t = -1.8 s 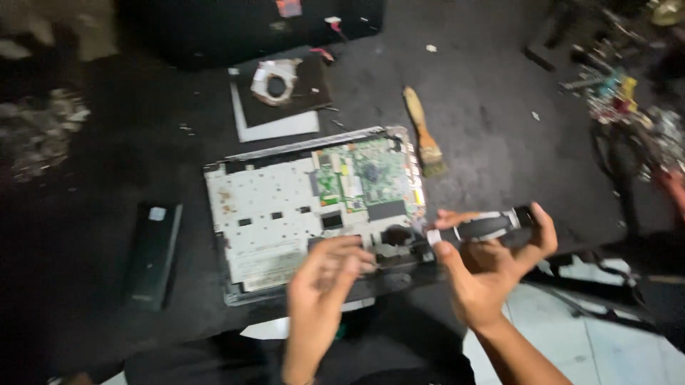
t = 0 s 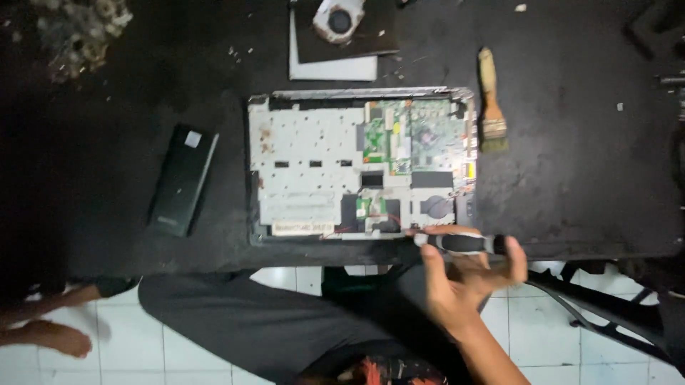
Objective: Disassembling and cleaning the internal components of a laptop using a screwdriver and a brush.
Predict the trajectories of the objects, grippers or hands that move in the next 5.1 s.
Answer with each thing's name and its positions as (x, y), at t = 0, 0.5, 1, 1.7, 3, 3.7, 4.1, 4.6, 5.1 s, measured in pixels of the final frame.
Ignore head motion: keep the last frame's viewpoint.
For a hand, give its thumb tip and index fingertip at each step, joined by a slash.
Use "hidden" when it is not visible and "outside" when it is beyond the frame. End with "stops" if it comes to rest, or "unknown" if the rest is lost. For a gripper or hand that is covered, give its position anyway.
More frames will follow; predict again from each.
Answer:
black and white screwdriver: (458, 243) (364, 228) (360, 232) (330, 245) (321, 239) (326, 234) (351, 217) (424, 203) (471, 199)
right hand: (433, 240)/(493, 244) (349, 237)/(380, 223) (342, 248)/(379, 223) (324, 246)/(290, 255) (309, 252)/(291, 238) (316, 247)/(306, 225) (333, 236)/(360, 193) (385, 219)/(470, 187) (443, 211)/(528, 176)

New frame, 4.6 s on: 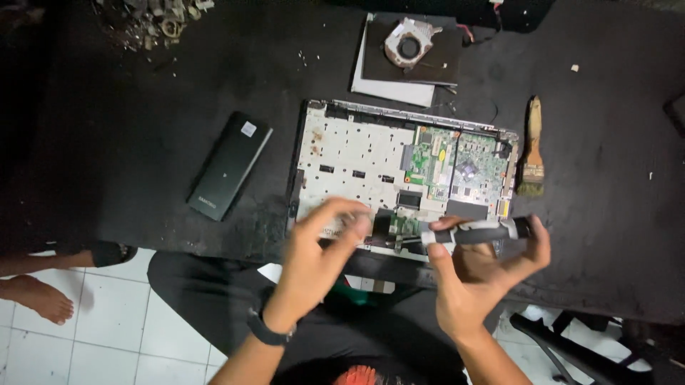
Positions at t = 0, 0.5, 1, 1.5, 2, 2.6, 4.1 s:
black and white screwdriver: (471, 232) (514, 236) (581, 222) (563, 202) (552, 207) stops
black laptop speakers joined by red wire: (489, 256) (489, 256) (489, 256) (489, 256) (482, 262) (484, 263) (500, 247)
left hand: (364, 225)/(370, 217) (353, 169)/(356, 159) (309, 63)/(311, 49) (325, 172)/(332, 160) (315, 251)/(322, 238) (320, 251)/(323, 239) (512, 261)/(508, 229)
right hand: (432, 240)/(527, 224) (486, 242)/(580, 224) (566, 226)/(609, 188) (555, 218)/(591, 182) (477, 278)/(484, 260) (479, 279)/(487, 262) (510, 244)/(508, 230)

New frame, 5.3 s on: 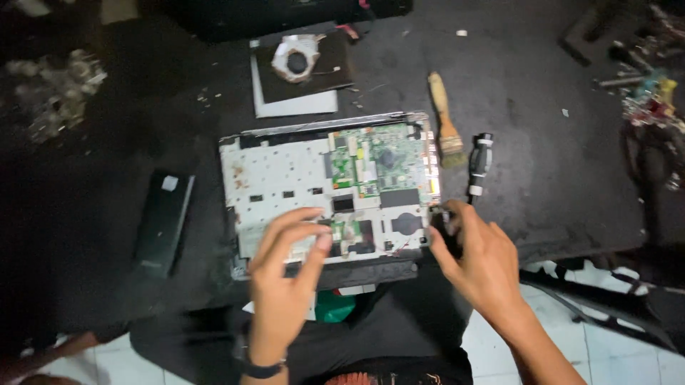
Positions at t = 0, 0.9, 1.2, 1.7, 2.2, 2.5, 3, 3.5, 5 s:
wooden-handled paintbrush: (445, 120) (445, 120) (445, 120) (432, 86) (461, 88) (382, 65) (364, 120) (392, 85) (371, 83)
black laptop speakers joined by red wire: (441, 227) (461, 279) (405, 231) (280, 170) (301, 113) (296, 93) (310, 91) (304, 91) (300, 103)
left hand: (324, 241)/(326, 231) (231, 225)/(216, 218) (213, 227)/(203, 210) (198, 115)/(228, 103) (281, 83)/(285, 62) (289, 94)/(287, 81) (308, 114)/(299, 72) (297, 106)/(290, 82) (298, 109)/(281, 71)
right hand: (432, 234)/(447, 208) (461, 271)/(497, 235) (399, 240)/(406, 188) (408, 100)/(435, 94) (446, 85)/(455, 87) (391, 59)/(391, 48) (364, 114)/(354, 114) (387, 97)/(385, 84) (386, 66)/(372, 66)

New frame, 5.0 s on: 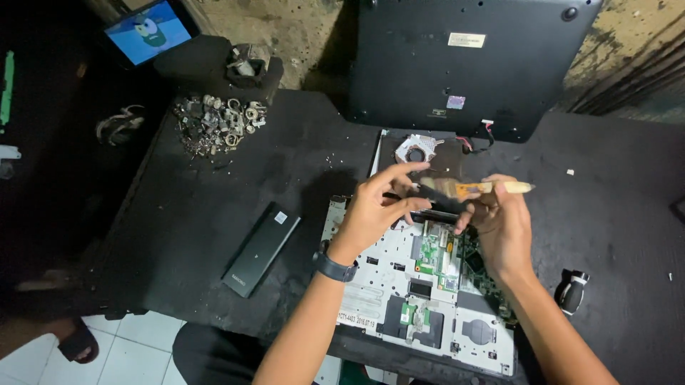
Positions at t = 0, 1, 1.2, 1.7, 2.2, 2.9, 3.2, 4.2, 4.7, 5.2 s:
wooden-handled paintbrush: (474, 189) (481, 191) (499, 209) (455, 224) (456, 234) (483, 236) (484, 223) (490, 220) (486, 218) (549, 215)
black laptop speakers joined by red wire: (426, 196) (431, 195) (415, 166) (424, 168) (429, 166) (397, 194) (410, 197) (416, 201) (411, 200) (410, 160)
left hand: (429, 203)/(424, 171) (428, 198)/(425, 177) (408, 178)/(396, 172) (408, 175)/(418, 169) (407, 176)/(417, 172) (378, 185)/(382, 187) (405, 193)/(412, 184) (425, 202)/(427, 193) (426, 202)/(420, 200) (400, 173)/(387, 162)
right hand: (505, 186)/(489, 181) (516, 187)/(497, 188) (525, 216)/(513, 202) (467, 238)/(461, 226) (464, 240)/(457, 232) (489, 206)/(468, 225) (448, 215)/(466, 226) (507, 224)/(502, 211) (501, 229)/(490, 214) (585, 218)/(548, 206)

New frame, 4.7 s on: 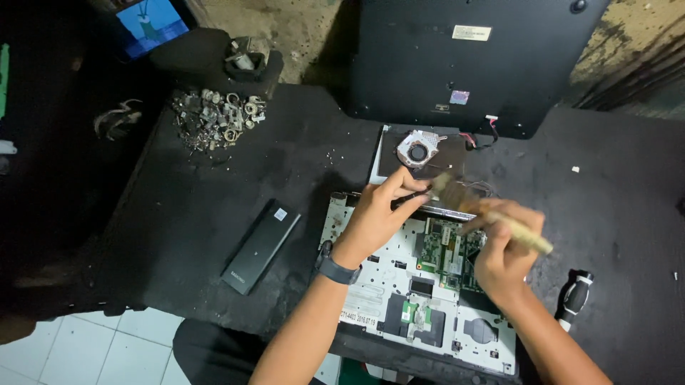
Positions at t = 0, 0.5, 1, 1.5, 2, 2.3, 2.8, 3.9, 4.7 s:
wooden-handled paintbrush: (490, 214) (555, 210) (502, 203) (541, 203) (509, 198) (517, 209) (520, 207) (522, 212) (531, 220)
black laptop speakers joined by red wire: (413, 195) (413, 154) (429, 141) (432, 145) (445, 178) (450, 185) (458, 187) (445, 185) (446, 186)
left hand: (429, 196)/(423, 194) (403, 167)/(390, 156) (378, 158)/(387, 142) (361, 155)/(355, 127) (429, 193)/(426, 185) (418, 183)/(409, 205) (437, 206)/(433, 203) (435, 208)/(421, 203) (432, 203)/(414, 204)
right hand: (506, 224)/(495, 210) (594, 214)/(555, 201) (473, 214)/(505, 206) (509, 201)/(538, 222) (486, 186)/(487, 193) (498, 195)/(494, 207) (505, 194)/(496, 207) (522, 231)/(520, 210) (548, 214)/(528, 224)

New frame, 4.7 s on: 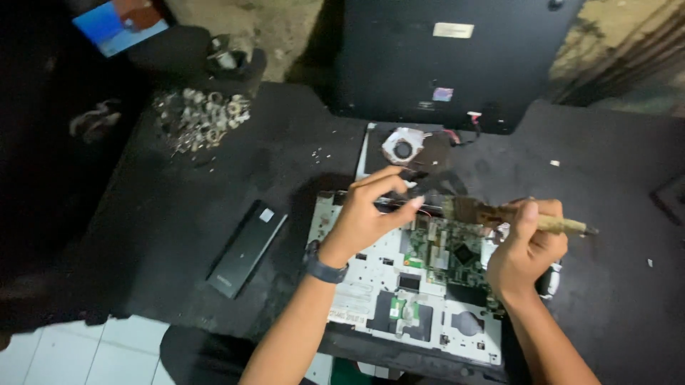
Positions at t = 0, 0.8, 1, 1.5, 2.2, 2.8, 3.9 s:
wooden-handled paintbrush: (514, 217) (541, 204) (497, 202) (491, 230) (490, 214) (497, 213) (502, 206)
black laptop speakers joined by red wire: (430, 186) (430, 184) (436, 191) (426, 185) (419, 193) (412, 175) (382, 161)
left hand: (417, 203)/(400, 205) (413, 200)/(398, 206) (422, 207)/(406, 209) (415, 187)/(414, 190) (415, 191)/(411, 193) (399, 175)/(393, 180) (372, 163)/(369, 170)
right hand: (529, 210)/(510, 221) (553, 182)/(525, 194) (480, 198)/(475, 193) (465, 211)/(451, 209) (485, 221)/(478, 211) (495, 223)/(485, 209) (524, 199)/(498, 208)

